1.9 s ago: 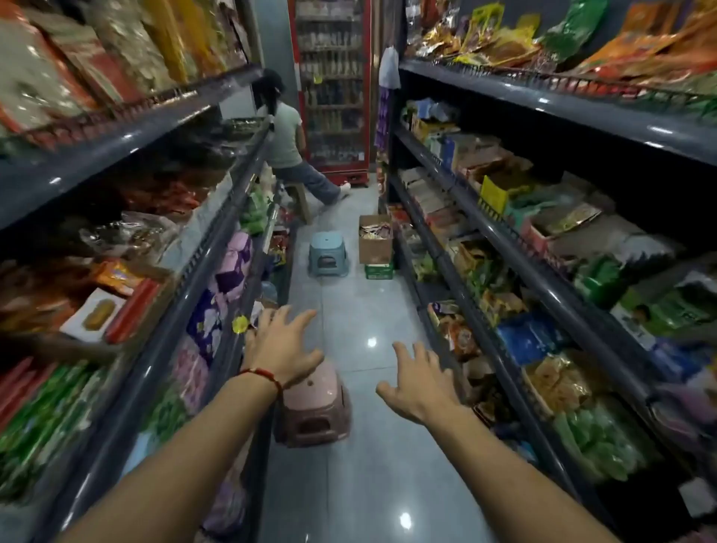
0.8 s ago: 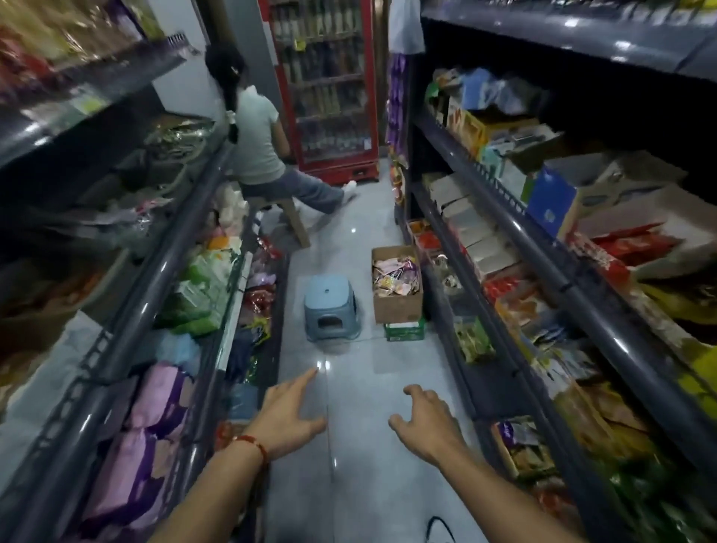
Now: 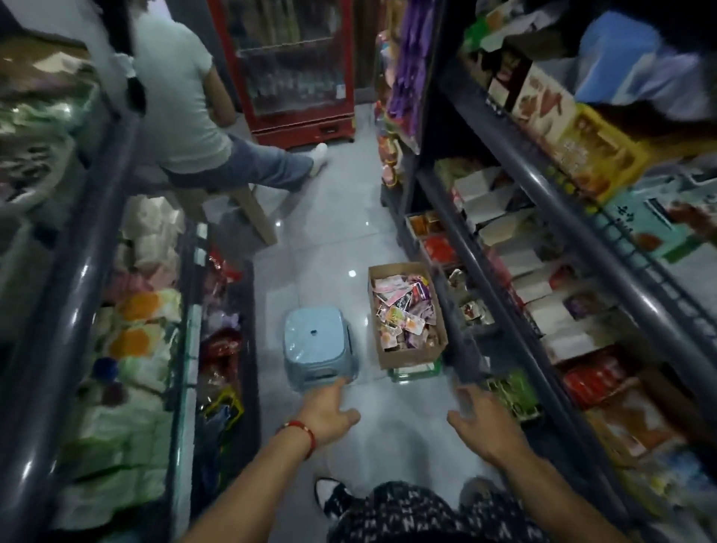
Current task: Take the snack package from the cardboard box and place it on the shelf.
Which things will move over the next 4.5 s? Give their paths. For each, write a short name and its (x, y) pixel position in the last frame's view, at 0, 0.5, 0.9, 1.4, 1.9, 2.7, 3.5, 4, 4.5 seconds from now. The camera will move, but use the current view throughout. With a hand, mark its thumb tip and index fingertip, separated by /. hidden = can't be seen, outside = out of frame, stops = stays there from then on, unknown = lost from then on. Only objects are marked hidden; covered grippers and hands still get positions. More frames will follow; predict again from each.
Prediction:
snack packet with green pepper picture: (406, 321) (406, 321) (406, 321) (406, 321) (401, 317) (419, 300) (455, 290) (467, 288) (565, 319)
purple and white snack packet: hidden hidden hidden hidden hidden (433, 289) (458, 270) (470, 267) (510, 263)
left hand: (355, 412)/(348, 379) (348, 259)/(354, 247) (411, 234)/(423, 229) (408, 243)/(419, 246) (412, 288)/(428, 294) (424, 282)/(428, 285) (442, 273)/(454, 270) (450, 274)/(463, 263) (497, 265)/(506, 257)
right hand: (447, 415)/(460, 393) (407, 293)/(415, 295) (447, 302)/(450, 311) (421, 339)/(424, 344) (411, 313)/(433, 319) (417, 298)/(426, 301) (461, 290)/(462, 289) (471, 292)/(477, 293) (577, 330)/(580, 334)

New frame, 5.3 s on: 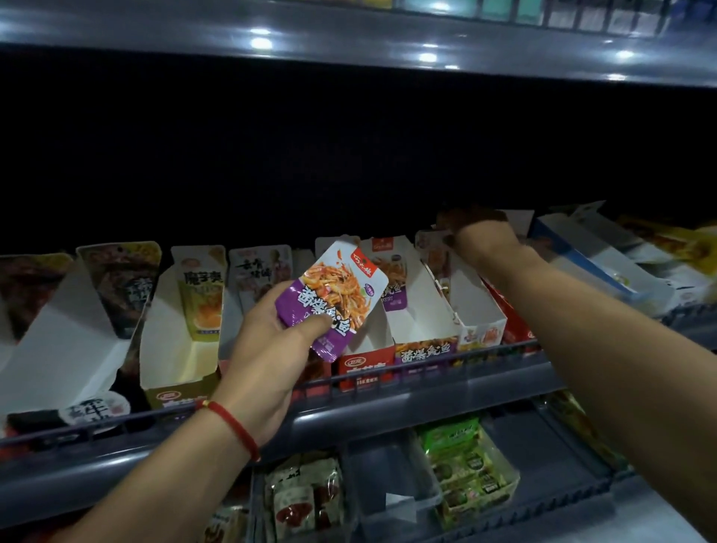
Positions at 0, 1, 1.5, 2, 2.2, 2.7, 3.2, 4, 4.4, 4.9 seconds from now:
purple and white snack packet: (333, 299) (406, 243) (393, 274) (396, 267) stops
left hand: (332, 314)/(321, 282) (344, 350)/(350, 298) (331, 350)/(343, 307) (239, 417)/(267, 366) outside/(222, 509) outside outside outside outside outside
right hand: (451, 236)/(445, 218) (426, 234)/(426, 226) (395, 252)/(390, 233) (394, 241)/(394, 225) (364, 351)/(363, 341) outside outside outside outside outside/(270, 513)

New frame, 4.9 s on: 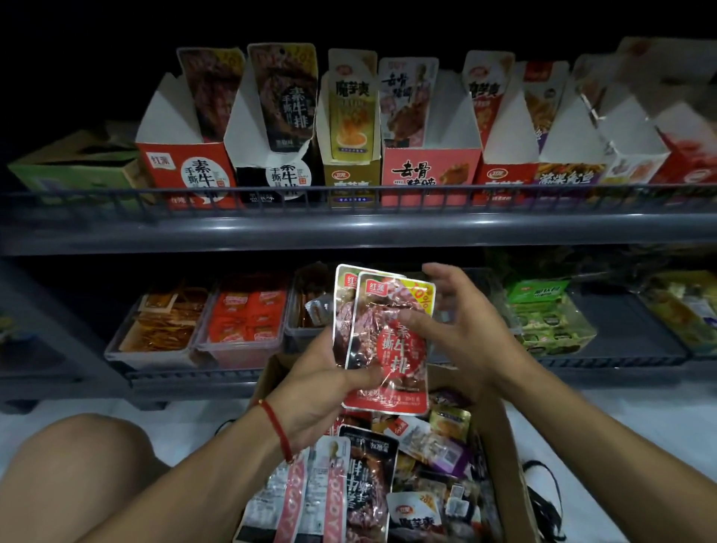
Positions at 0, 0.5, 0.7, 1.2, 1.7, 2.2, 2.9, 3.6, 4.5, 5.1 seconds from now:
red vegetarian steak packet: (391, 345) (392, 260) (262, 97) (195, 91) (217, 104) (215, 94) stops
black vegetarian steak packet: (347, 313) (277, 258) (163, 189) (123, 189) (156, 183) (200, 158) (289, 100) (284, 101) (281, 112) (281, 112)
black vegetarian steak packet: (369, 481) (369, 481) (369, 481) (369, 481) (369, 481) (369, 481) (369, 481) (369, 481) (369, 481) (356, 429)
red vegetarian steak packet: hidden (335, 419) (335, 419) (335, 419) (335, 419) (335, 419) (335, 419) (335, 419) (335, 419) (343, 390)
left hand: (384, 381)/(378, 333) (276, 280)/(271, 246) (158, 194)/(146, 166) (109, 195)/(98, 167) (137, 180)/(128, 155) (182, 170)/(153, 133) (186, 164)/(159, 141) (196, 173)/(171, 148) (318, 446)/(333, 424) (327, 405)/(326, 387)
right hand: (401, 317)/(418, 273) (420, 228)/(420, 196) (304, 64)/(298, 44) (208, 54)/(219, 51) (224, 70)/(226, 37) (173, 100)/(164, 88) (288, 63)/(289, 45) (293, 43)/(286, 21) (386, 440)/(380, 395) (368, 397)/(364, 403)

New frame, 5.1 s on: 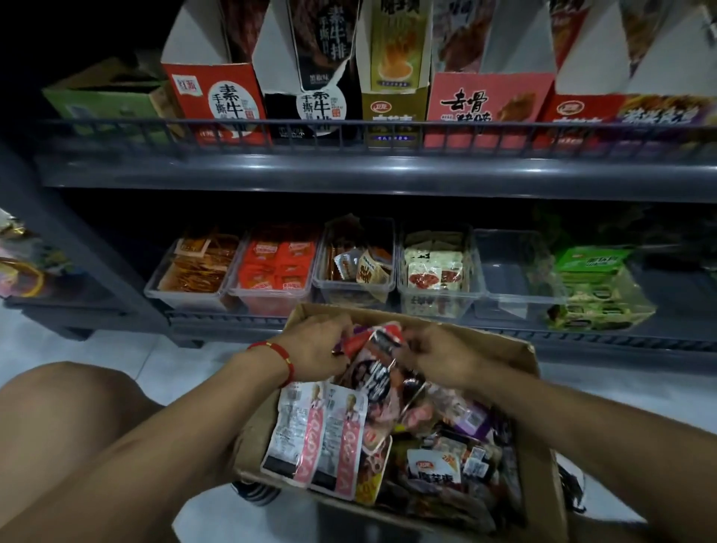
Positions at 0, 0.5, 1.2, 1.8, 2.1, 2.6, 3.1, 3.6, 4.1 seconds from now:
black vegetarian steak packet: (379, 381) (426, 318) (404, 279) (380, 202) outside outside (326, 29) (314, 22) (314, 22)
red vegetarian steak packet: (367, 341) (383, 290) (364, 225) (285, 180) (214, 148) (189, 106) (209, 111) (234, 111) (269, 115)
left hand: (350, 357)/(350, 339) (390, 318)/(391, 301) (388, 290)/(372, 256) (283, 195)/(265, 174) (216, 166)/(192, 140) (181, 125)/(161, 98) (201, 127)/(182, 98) (219, 124)/(188, 74) (248, 148)/(219, 108)
right hand: (392, 353)/(388, 358) (454, 278)/(460, 288) (423, 302)/(439, 308) (408, 174)/(405, 168) outside outside outside outside (265, 93)/(282, 82)

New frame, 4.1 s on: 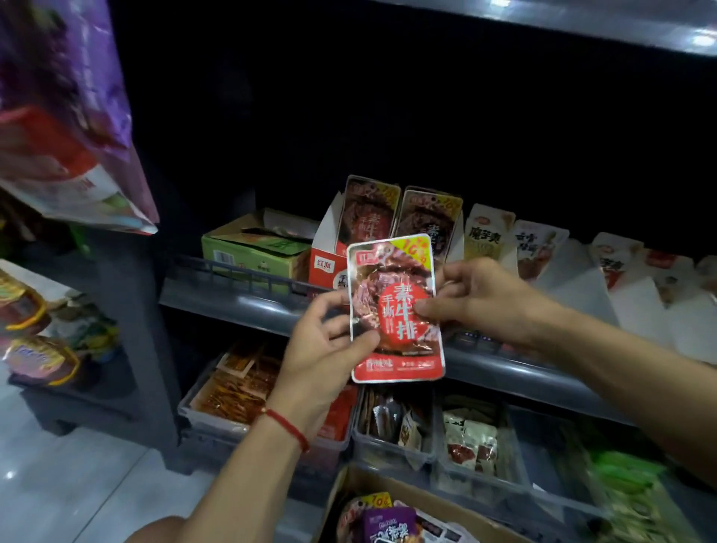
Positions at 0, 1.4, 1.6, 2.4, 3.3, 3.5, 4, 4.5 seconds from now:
red vegetarian steak packet: (394, 309) (358, 220) (367, 216) stops
pair of black vegetarian steak packets: hidden hidden hidden outside outside (500, 524) (481, 501) (512, 523)
left hand: (382, 339)/(361, 300) (301, 302)/(298, 276) (322, 302)/(322, 283) outside/(385, 505) outside/(443, 504) (467, 539)/(467, 488) (453, 485)/(459, 465) (488, 515)/(482, 458)
right hand: (414, 308)/(423, 298) (372, 196)/(378, 163) (379, 181)/(371, 175) outside (510, 518)/(505, 515) (540, 491)/(538, 484) outside (533, 524)/(539, 479)

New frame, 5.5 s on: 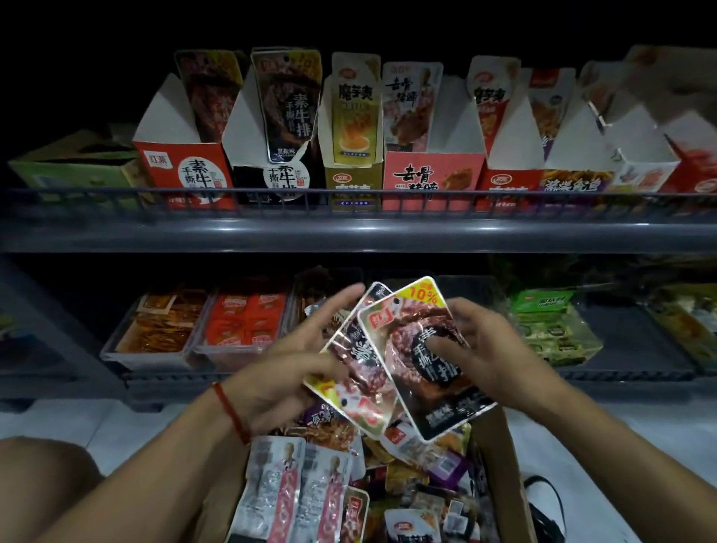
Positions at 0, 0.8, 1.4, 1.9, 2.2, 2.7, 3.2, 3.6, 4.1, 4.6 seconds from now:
pair of black vegetarian steak packets: (406, 358) (395, 334) (355, 286) (279, 176) (281, 10) (293, 113) (281, 109) stops
left hand: (350, 386)/(371, 298) (342, 302)/(353, 298) (319, 320)/(331, 262) (256, 234)/(215, 169) (195, 198)/(155, 155) (219, 214)/(184, 163) (232, 232)/(222, 196) (301, 389)/(304, 377) (286, 444)/(288, 430) (294, 435)/(298, 416)
right hand: (424, 340)/(420, 318) (397, 320)/(402, 323) (353, 271)/(360, 219) (274, 136)/(264, 113) outside (287, 100)/(289, 61) (286, 52)/(281, 21) (308, 333)/(323, 334) (317, 475)/(343, 415) (334, 459)/(339, 418)

